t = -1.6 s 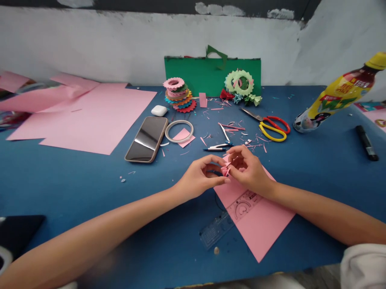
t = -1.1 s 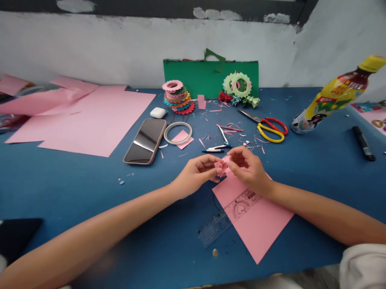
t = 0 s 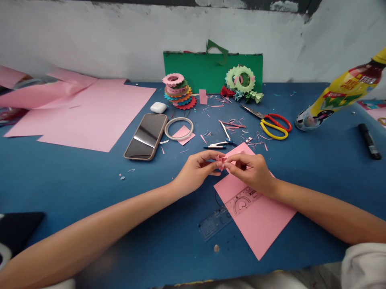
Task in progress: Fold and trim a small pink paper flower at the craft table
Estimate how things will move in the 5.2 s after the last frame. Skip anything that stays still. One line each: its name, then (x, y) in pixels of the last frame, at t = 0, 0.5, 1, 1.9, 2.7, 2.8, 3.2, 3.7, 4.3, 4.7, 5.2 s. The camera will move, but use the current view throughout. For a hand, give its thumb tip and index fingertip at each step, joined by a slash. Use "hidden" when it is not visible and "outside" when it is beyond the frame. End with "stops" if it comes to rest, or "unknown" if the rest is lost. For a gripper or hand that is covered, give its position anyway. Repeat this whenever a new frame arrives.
folded pink paper flower: (221, 163) (220, 163) (221, 163) (221, 162) (220, 160) (220, 160) (219, 160) (214, 161) (211, 159) (212, 161) (212, 162)
right hand: (227, 165)/(224, 164) (227, 164)/(225, 163) (226, 165)/(223, 163) (229, 166)/(224, 162) (228, 169)/(222, 154) (228, 169)/(222, 154) (227, 170)/(220, 153) (228, 162)/(223, 153) (228, 163)/(224, 157) stops

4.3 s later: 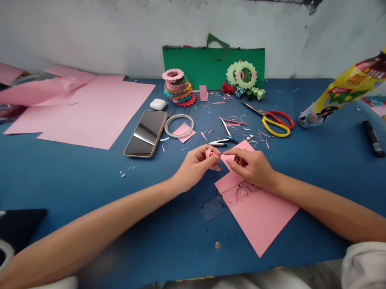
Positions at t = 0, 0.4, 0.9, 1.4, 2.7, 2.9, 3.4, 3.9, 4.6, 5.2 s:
folded pink paper flower: (212, 157) (213, 159) (213, 160) (213, 159) (229, 185) (229, 184) (227, 183) (226, 182) (215, 157) (216, 163)
small pink paper petal: (227, 158) (228, 159) (229, 158) (230, 157) (241, 155) stops
left hand: (222, 156)/(220, 156) (224, 160)/(222, 159) (223, 164)/(221, 157) (216, 154)/(222, 150) (225, 190)/(228, 190) (225, 189)/(227, 189) (226, 185)/(226, 187) (228, 189)/(225, 189) (221, 162)/(214, 154) (221, 166)/(223, 162)
right hand: (229, 161)/(224, 154) (228, 161)/(224, 155) (228, 160)/(224, 156) (230, 159)/(225, 154) (235, 189)/(232, 185) (233, 190)/(231, 186) (234, 187)/(229, 186) (232, 187)/(228, 190) (267, 126)/(271, 123) (271, 125)/(278, 121)

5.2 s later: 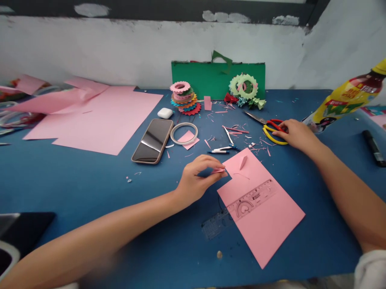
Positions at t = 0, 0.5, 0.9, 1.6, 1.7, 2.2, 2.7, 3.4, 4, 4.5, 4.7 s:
folded pink paper flower: (219, 170) (217, 169) (209, 166) (212, 166) (212, 165) (206, 167) (198, 168) (200, 167) (199, 167) (200, 169) (208, 175)
scissors with red and yellow handles: (269, 127) (268, 125) (257, 153) (261, 152) (262, 152) (277, 155) (273, 155) (273, 153) (267, 154) (270, 142) (278, 133)
left hand: (224, 173)/(226, 170) (219, 172)/(221, 168) (216, 170)/(213, 164) (214, 167)/(213, 169) (214, 168)/(214, 169) unknown
right hand: (272, 133)/(279, 130) (266, 135)/(273, 125) (254, 164)/(264, 150) (261, 159)/(273, 146) (263, 158)/(275, 145) (274, 159)/(303, 149) (272, 156)/(298, 148) (276, 150)/(298, 146) (270, 154)/(290, 146) (267, 148)/(294, 140) (269, 141)/(290, 131)

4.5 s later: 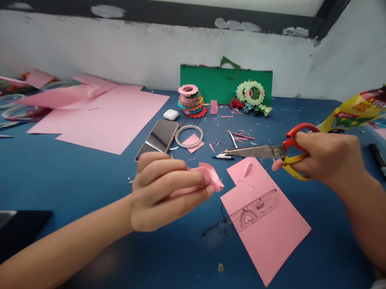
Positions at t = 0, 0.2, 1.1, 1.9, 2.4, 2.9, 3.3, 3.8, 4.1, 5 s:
folded pink paper flower: (209, 177) (218, 184) (221, 185) (227, 202) (228, 205) (229, 207) (230, 209) (231, 210) (230, 208) (231, 207)
scissors with red and yellow handles: (280, 152) (288, 143) (292, 152) (273, 175) (273, 176) (272, 177) (270, 177) (270, 177) (269, 178) (273, 173)
left hand: (208, 179)/(210, 188) (210, 185)/(211, 190) (211, 184)/(213, 187) (216, 205)/(221, 213) (216, 208)/(226, 224) (218, 210)/(224, 224) (219, 213)/(225, 218) (221, 213)/(225, 221) (219, 212)/(225, 217) (218, 209)/(225, 216)
right hand: (275, 157)/(304, 151) (278, 150)/(300, 141) (277, 158)/(296, 136) (278, 159)/(285, 161) (274, 162)/(283, 162) (272, 163)/(280, 161) (270, 162)/(277, 161) (271, 160)/(277, 161) (269, 160)/(277, 162) (270, 158)/(280, 155)

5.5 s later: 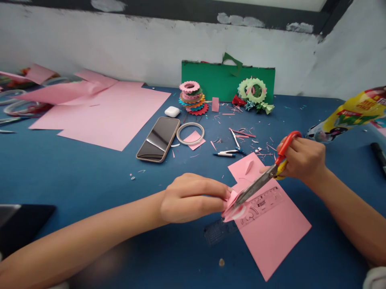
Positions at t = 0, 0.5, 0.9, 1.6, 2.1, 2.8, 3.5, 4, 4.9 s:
right hand: (266, 160)/(279, 155) (264, 163)/(278, 156) (265, 161)/(277, 154) (261, 164)/(273, 154) (259, 167)/(275, 158) (262, 160)/(273, 155) (260, 165)/(275, 156) (260, 164)/(274, 155) (265, 160)/(276, 154)

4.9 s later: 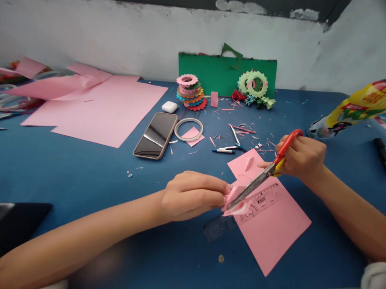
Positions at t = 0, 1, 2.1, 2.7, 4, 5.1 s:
folded pink paper flower: (235, 201) (235, 199) (226, 166) (215, 173) (215, 173) (216, 166)
scissors with red and yellow handles: (271, 169) (271, 169) (265, 141) (260, 146) (269, 133) (274, 132)
left hand: (225, 206)/(228, 206) (226, 203)/(229, 205) (220, 171)/(220, 170) (221, 155)/(220, 149) unknown
right hand: (266, 157)/(277, 150) (265, 158)/(277, 150) (265, 146)/(271, 135) (268, 143)/(276, 140) (268, 138)/(275, 131) (251, 152)/(249, 153)

